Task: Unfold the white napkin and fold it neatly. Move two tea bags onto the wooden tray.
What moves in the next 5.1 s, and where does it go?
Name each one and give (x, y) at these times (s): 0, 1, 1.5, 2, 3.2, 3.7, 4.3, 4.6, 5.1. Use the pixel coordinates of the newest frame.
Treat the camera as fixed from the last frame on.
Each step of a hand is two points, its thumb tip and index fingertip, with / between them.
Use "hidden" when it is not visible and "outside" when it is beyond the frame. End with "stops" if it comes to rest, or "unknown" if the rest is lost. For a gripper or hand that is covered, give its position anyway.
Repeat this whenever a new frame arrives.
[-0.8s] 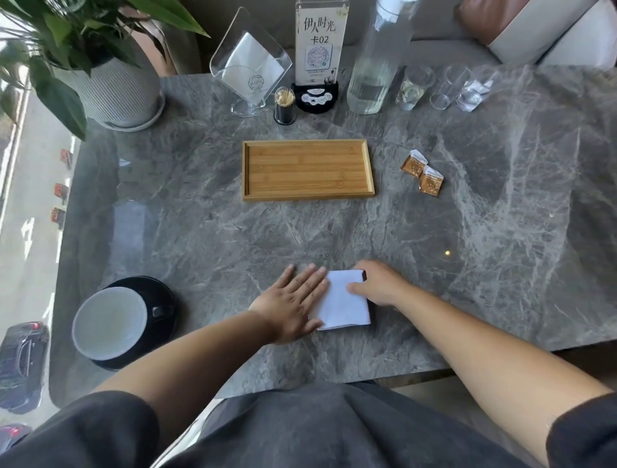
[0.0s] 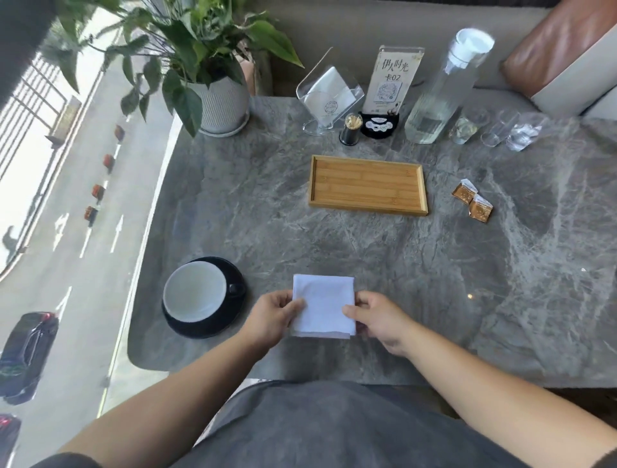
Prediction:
white folded napkin: (323, 306) (302, 303) (304, 304) (307, 306) (296, 301) stops
left hand: (303, 300)/(306, 310) (280, 300)/(274, 309) (279, 299)/(275, 297) (291, 317)/(294, 287) (310, 283)/(310, 256) (377, 264)/(372, 238) (372, 241)/(359, 223) (367, 243)/(353, 226) (366, 244)/(352, 225)
right hand: (342, 309)/(337, 304) (321, 305)/(329, 292) (322, 304)/(337, 280) (319, 326)/(319, 290) (356, 287)/(369, 261) (427, 272)/(434, 250) (494, 224)/(504, 222) (486, 201)/(500, 207) (479, 199)/(485, 200)

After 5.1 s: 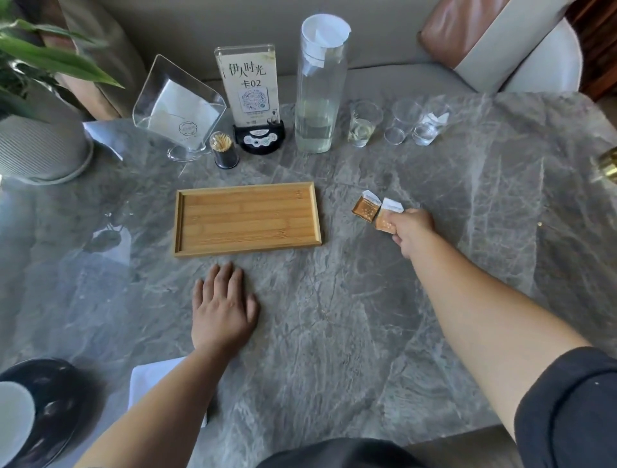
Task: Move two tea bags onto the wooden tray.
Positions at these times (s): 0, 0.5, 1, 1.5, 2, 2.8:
orange and white tea bag: (389, 216) (366, 204) (290, 178) (220, 213) (221, 215) (282, 211)
orange and white tea bag: (366, 206) (366, 206) (287, 186) (218, 220) (220, 223) (224, 219)
right hand: (382, 213)/(388, 216) (361, 204)/(367, 202) (287, 178)/(293, 180) (220, 209)/(224, 214) (220, 212)/(228, 217) (277, 208)/(289, 196)

